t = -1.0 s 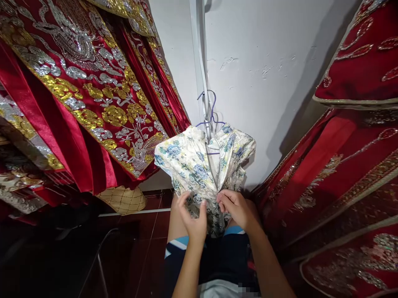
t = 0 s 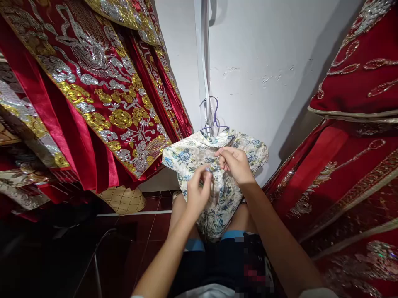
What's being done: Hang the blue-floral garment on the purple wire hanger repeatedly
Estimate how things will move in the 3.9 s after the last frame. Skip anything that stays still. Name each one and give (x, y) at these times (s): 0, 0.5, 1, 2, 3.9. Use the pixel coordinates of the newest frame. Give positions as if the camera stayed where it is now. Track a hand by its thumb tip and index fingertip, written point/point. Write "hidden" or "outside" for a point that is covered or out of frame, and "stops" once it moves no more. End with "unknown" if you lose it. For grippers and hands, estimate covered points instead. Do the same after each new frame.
blue-floral garment: (215, 175) (209, 173) (216, 175) (229, 228) (215, 175)
left hand: (210, 175)/(211, 166) (175, 133)/(178, 135) (170, 181)/(170, 174) (219, 209)/(233, 200) (187, 145)/(186, 145)
right hand: (219, 151)/(215, 157) (214, 172)/(213, 179) (216, 196)/(216, 204) (226, 228)/(224, 221) (255, 150)/(254, 132)

